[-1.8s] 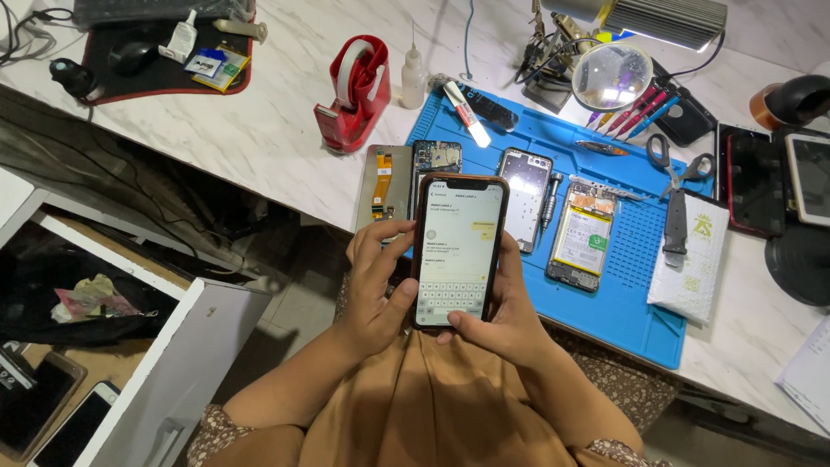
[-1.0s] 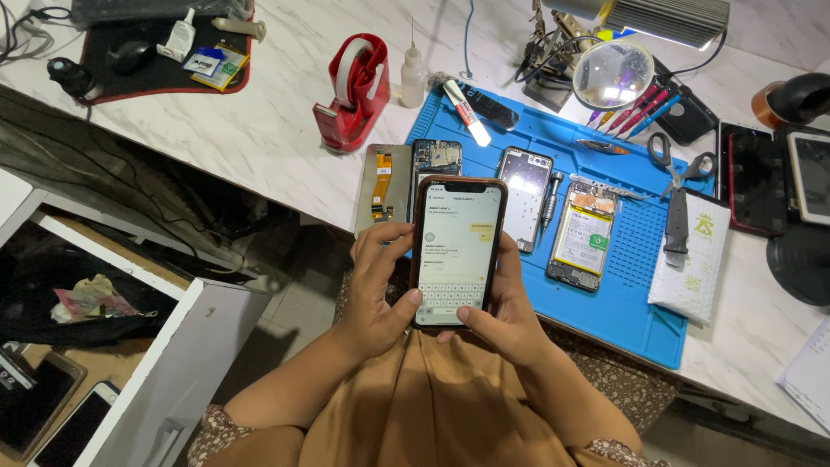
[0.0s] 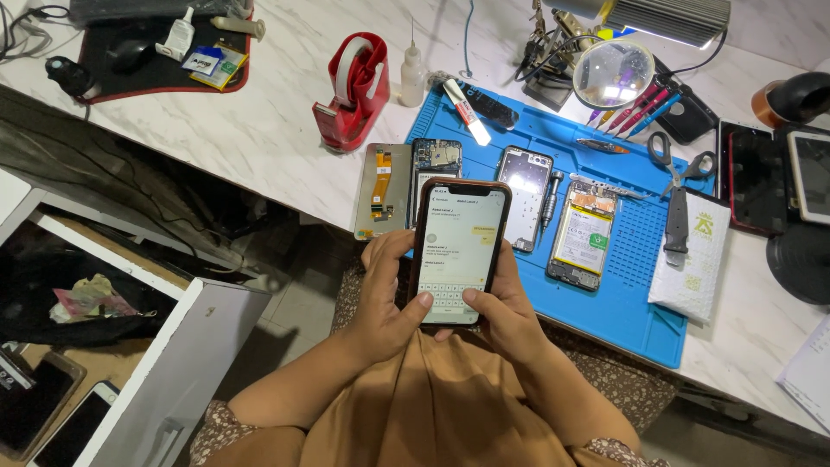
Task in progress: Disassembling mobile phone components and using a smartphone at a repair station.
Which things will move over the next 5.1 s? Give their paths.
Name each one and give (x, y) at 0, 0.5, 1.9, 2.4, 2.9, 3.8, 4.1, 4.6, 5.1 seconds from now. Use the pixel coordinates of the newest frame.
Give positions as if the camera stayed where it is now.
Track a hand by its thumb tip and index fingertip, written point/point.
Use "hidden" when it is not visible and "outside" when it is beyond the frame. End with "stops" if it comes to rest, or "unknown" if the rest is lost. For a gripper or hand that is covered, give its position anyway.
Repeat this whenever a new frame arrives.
right hand: (466, 295)/(479, 230) (447, 312)/(468, 232) (451, 319)/(466, 233) (453, 323)/(469, 233) (460, 321)/(470, 231) (452, 317)/(470, 237) (452, 319)/(468, 234) (451, 319)/(467, 233) (465, 313)/(473, 232)

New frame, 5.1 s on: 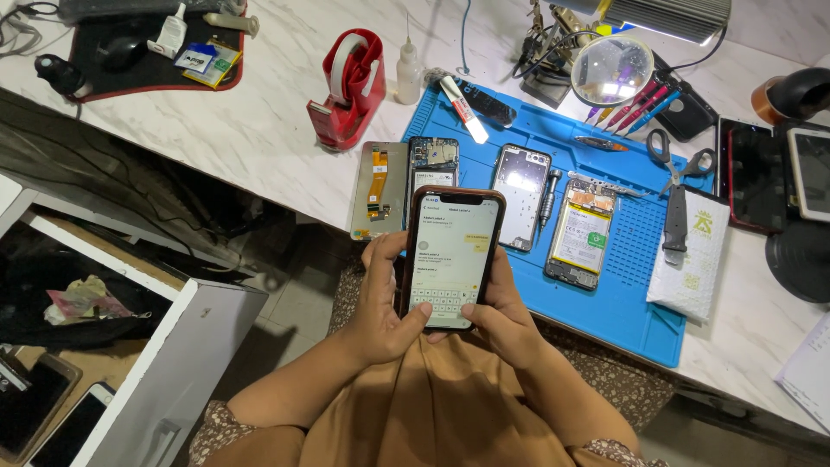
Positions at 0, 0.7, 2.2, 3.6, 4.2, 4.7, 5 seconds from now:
right hand: (462, 313)/(471, 232) (446, 322)/(470, 235) (460, 309)/(472, 236) (453, 325)/(470, 233) (453, 316)/(477, 233) (456, 308)/(476, 235) (449, 318)/(478, 232)

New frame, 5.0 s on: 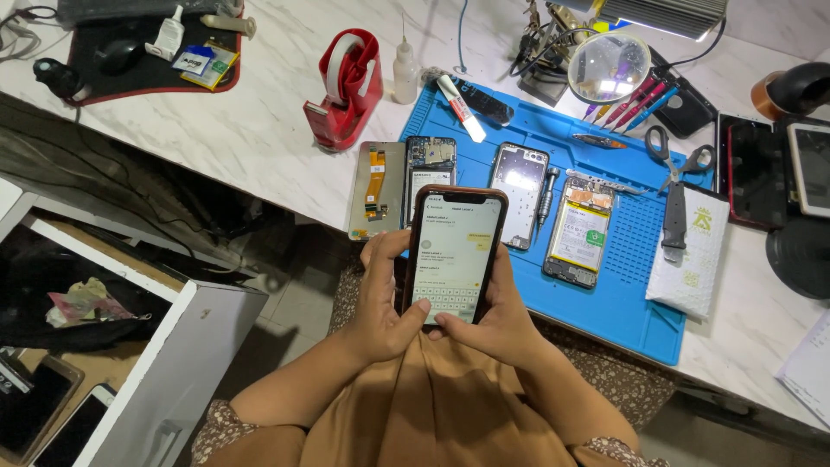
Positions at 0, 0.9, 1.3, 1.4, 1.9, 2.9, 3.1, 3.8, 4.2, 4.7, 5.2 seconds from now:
right hand: (445, 317)/(474, 230) (455, 314)/(472, 229) (451, 316)/(471, 233) (454, 311)/(472, 233) (448, 315)/(474, 231) (460, 309)/(475, 235) (460, 295)/(476, 232) (460, 299)/(475, 232) (466, 304)/(474, 234) (465, 319)/(472, 234) (462, 319)/(471, 233)

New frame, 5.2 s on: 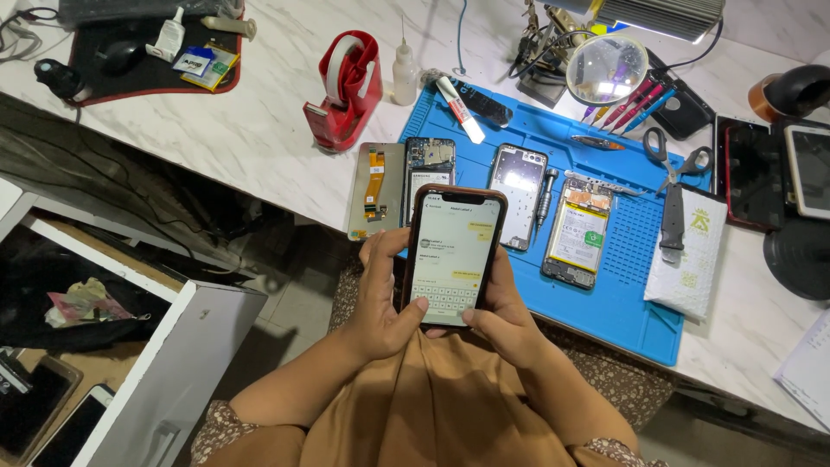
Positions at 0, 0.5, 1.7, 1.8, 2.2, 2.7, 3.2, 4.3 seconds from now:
smartphone in dark red case: (454, 257) (454, 257) (459, 257) (461, 260) (468, 273) (482, 270) (538, 262) (569, 258)
left hand: (429, 298)/(420, 241) (428, 300)/(421, 244) (439, 299)/(425, 245) (440, 301)/(426, 248) (445, 313)/(432, 258) (455, 307)/(448, 253) (505, 300)/(507, 242) (536, 288)/(544, 261)
right hand: (461, 319)/(470, 233) (458, 307)/(470, 239) (455, 321)/(474, 231) (461, 323)/(477, 236) (480, 328)/(489, 248) (510, 307)/(507, 241) (559, 305)/(567, 241) (552, 311)/(601, 240)

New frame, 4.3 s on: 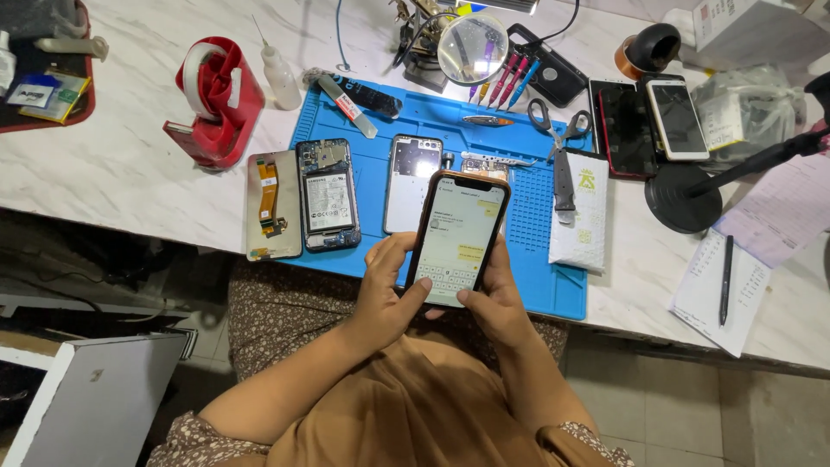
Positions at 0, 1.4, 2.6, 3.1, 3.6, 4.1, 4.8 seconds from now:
smartphone in dark red case: (456, 241) (456, 245) (454, 246) (453, 246) (452, 246) (488, 252) (679, 276)
left hand: (431, 276)/(435, 248) (423, 279)/(430, 253) (424, 281)/(423, 253) (422, 280)/(423, 252) (425, 278)/(419, 254) (423, 283)/(427, 247) (355, 250)/(354, 227)
right hand: (450, 296)/(483, 218) (453, 301)/(480, 224) (455, 291)/(477, 226) (450, 302)/(475, 224) (456, 288)/(473, 228) (517, 280)/(509, 235) (718, 300)/(720, 256)

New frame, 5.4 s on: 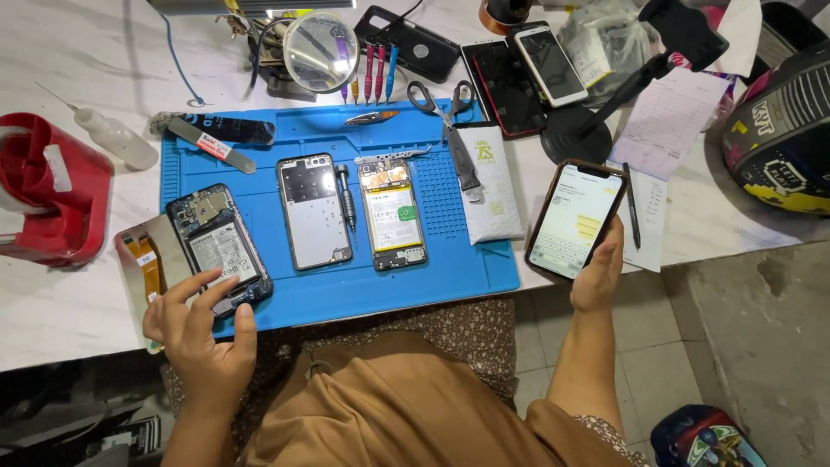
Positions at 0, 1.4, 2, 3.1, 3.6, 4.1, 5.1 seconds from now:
smartphone in dark red case: (576, 222) (556, 217) stops
black pen: (632, 205) (632, 205) (642, 201) (732, 228) (692, 215) (695, 230) (686, 227)
left hand: (243, 304)/(236, 286) (182, 308)/(170, 289) (155, 303)/(106, 278) (171, 271)/(158, 259) (341, 240)/(332, 204) (334, 241)/(319, 203) (335, 243)/(321, 207)
right hand: (611, 243)/(600, 199) (578, 236)/(594, 200) (628, 228)/(647, 210) (683, 216)/(687, 216) (643, 210)/(652, 211) (643, 223)/(651, 222) (637, 227)/(640, 224)

